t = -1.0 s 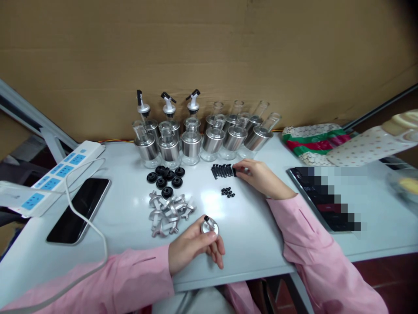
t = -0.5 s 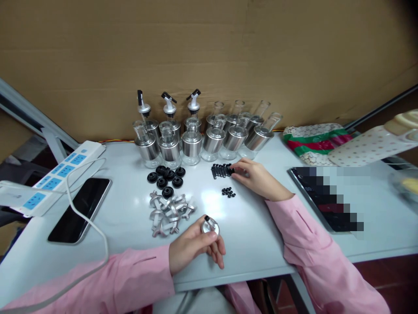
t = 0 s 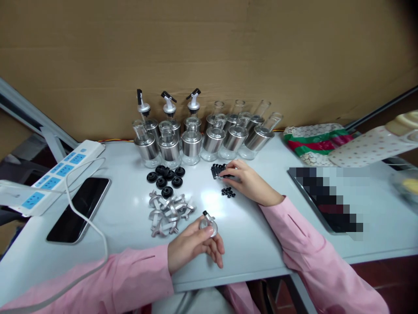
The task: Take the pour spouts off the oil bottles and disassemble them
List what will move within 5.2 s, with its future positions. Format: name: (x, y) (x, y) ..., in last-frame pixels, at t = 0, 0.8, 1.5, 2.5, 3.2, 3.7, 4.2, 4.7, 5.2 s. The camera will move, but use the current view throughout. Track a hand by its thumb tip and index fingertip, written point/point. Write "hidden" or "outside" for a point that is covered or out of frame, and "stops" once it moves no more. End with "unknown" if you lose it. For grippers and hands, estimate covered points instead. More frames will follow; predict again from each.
silver spout body: (208, 226) (209, 226) (209, 227) (205, 235) (212, 235) (212, 241) (214, 227) (212, 229) (210, 227)
small black spout cap: (205, 214) (205, 214) (206, 214) (211, 222) hidden hidden hidden hidden hidden
left hand: (215, 226)/(213, 235) (216, 226)/(213, 233) (215, 226)/(213, 234) (203, 211)/(213, 240) (211, 218)/(221, 251) (213, 223)/(223, 255) (220, 237)/(218, 243) (208, 225)/(212, 266) (203, 222)/(209, 244)
right hand: (224, 178)/(219, 176) (224, 175)/(220, 173) (220, 180)/(213, 177) (211, 224)/(205, 228) (207, 209)/(224, 220) (208, 214)/(228, 223) (211, 202)/(233, 211) (216, 208)/(231, 220) (224, 208)/(222, 214)

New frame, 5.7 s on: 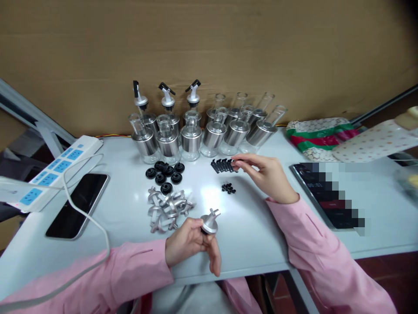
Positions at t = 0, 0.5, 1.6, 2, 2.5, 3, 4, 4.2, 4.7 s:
small black spout cap: (233, 163) (234, 178) (229, 177) hidden hidden hidden hidden hidden hidden
right hand: (235, 163)/(232, 163) (233, 179)/(234, 179) (234, 189)/(228, 182) (232, 192)/(224, 185) (224, 195)/(218, 186) (219, 196)/(217, 188) (228, 194)/(219, 186) (227, 193)/(219, 187) (223, 196)/(219, 195)

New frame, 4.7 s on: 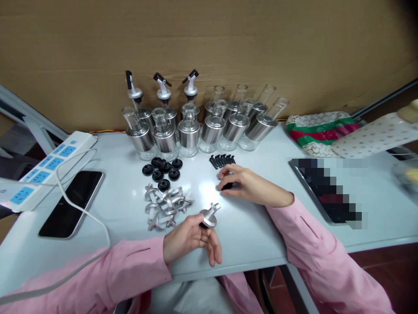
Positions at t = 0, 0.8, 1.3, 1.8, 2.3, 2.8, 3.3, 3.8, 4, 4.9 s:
silver spout body: (209, 217) (210, 217) (209, 216) (209, 217) (210, 212) (216, 234) (215, 223) (219, 231) (244, 201) (217, 177)
black ribbed stopper: (204, 225) (205, 225) (205, 225) (205, 225) (205, 219) (211, 241) (206, 225) (206, 231) (192, 234) (163, 174)
left hand: (207, 215)/(206, 236) (207, 214)/(205, 236) (207, 214)/(206, 238) (206, 213)/(206, 235) (204, 205)/(201, 233) (205, 217)/(208, 259) (209, 212)/(194, 245) (209, 235)/(197, 240) (195, 234)/(182, 236) (204, 236)/(197, 241)
right hand: (221, 193)/(218, 192) (222, 190)/(218, 187) (227, 194)/(218, 184) (228, 188)/(219, 181) (217, 220)/(207, 210) (219, 206)/(213, 216) (216, 228)/(217, 220) (234, 245)/(227, 226) (271, 206)/(244, 202) (222, 179)/(216, 177)

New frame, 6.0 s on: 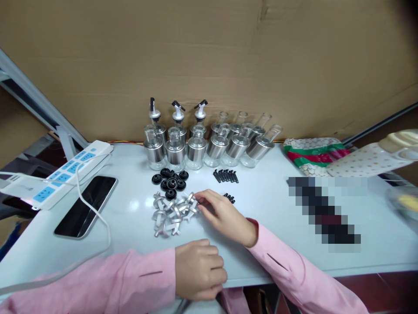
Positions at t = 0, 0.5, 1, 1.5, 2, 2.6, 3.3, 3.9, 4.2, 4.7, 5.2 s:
glass oil bottle with steel sleeve: (200, 132) (200, 132) (200, 132) (200, 132) (199, 126) (236, 226) (212, 236) (213, 241) (214, 242) (214, 236) (206, 153)
silver spout with black stopper: (201, 113) (201, 113) (201, 113) (201, 113) (203, 98) (250, 177) (219, 193) (218, 192) (221, 189) (234, 190) (232, 98)
black flip lever: (202, 103) (202, 103) (202, 103) (202, 103) (205, 87) (249, 159) (218, 180) (216, 178) (222, 175) (234, 175) (232, 78)
left hand: (222, 287)/(215, 280) (221, 286)/(214, 280) (222, 283)/(212, 273) (221, 274)/(210, 268) (222, 275)/(210, 268) (223, 265)/(205, 218) (232, 269)/(225, 215) (232, 276)/(230, 223) (232, 279)/(230, 232) (228, 273)/(224, 236) (222, 247)/(221, 227)
right hand: (200, 204)/(193, 200) (201, 201)/(195, 198) (163, 160)/(159, 154) (206, 102)/(198, 100) (210, 88)/(205, 90) (261, 154)/(249, 158) (209, 197)/(206, 187) (218, 198)/(207, 192) (228, 191)/(214, 188) (220, 202)/(228, 185) (217, 104)/(225, 97)

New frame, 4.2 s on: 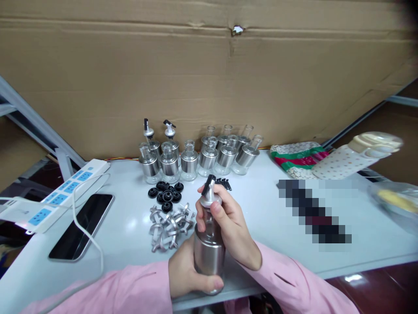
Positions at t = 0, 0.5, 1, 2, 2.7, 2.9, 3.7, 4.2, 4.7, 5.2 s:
glass oil bottle with steel sleeve: (209, 250) (210, 246) (196, 166) (190, 145) stops
silver spout with black stopper: (209, 198) (220, 198) (210, 120) (203, 170) (201, 238) (202, 240) (203, 241) (203, 243) (203, 246) (203, 248)
black flip lever: (208, 185) (219, 184) (210, 104) (199, 163) (202, 224) (204, 226) (210, 231) (203, 230) stops
left hand: (226, 286)/(225, 240) (223, 280)/(219, 244) (216, 255)/(216, 236) (213, 245)/(212, 232) (196, 230)/(201, 261) (199, 231)/(204, 262) (215, 254)/(206, 245) (213, 254)/(208, 243) (216, 256)/(211, 242) (217, 255)/(212, 252)
right hand: (214, 199)/(204, 197) (208, 209)/(215, 194) (200, 125)/(207, 118) (198, 179)/(198, 171) (198, 236)/(204, 224) (200, 236)/(199, 219) (202, 249)/(206, 225) (199, 245)/(203, 224) (198, 244)/(203, 225) (199, 243)/(206, 229)

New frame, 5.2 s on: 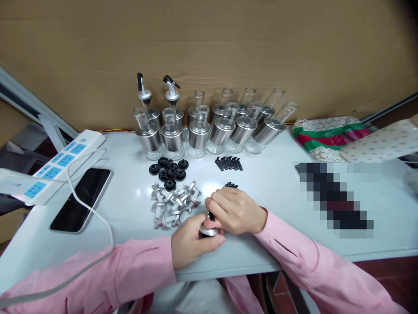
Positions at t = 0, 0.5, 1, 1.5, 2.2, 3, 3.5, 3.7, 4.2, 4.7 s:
silver spout with black stopper: (209, 229) (212, 237) (211, 232) stops
black flip lever: (211, 215) (218, 207) (229, 161) (247, 164) (241, 164) (239, 165) hidden hidden hidden hidden
left hand: (224, 239)/(218, 234) (228, 246)/(221, 240) stops
right hand: (206, 229)/(213, 211) (222, 203)/(218, 211) (235, 164)/(229, 165) (255, 166)/(247, 163) (249, 169)/(238, 162) (235, 170)/(227, 165) (227, 170)/(221, 167) (221, 175)/(217, 167) stops

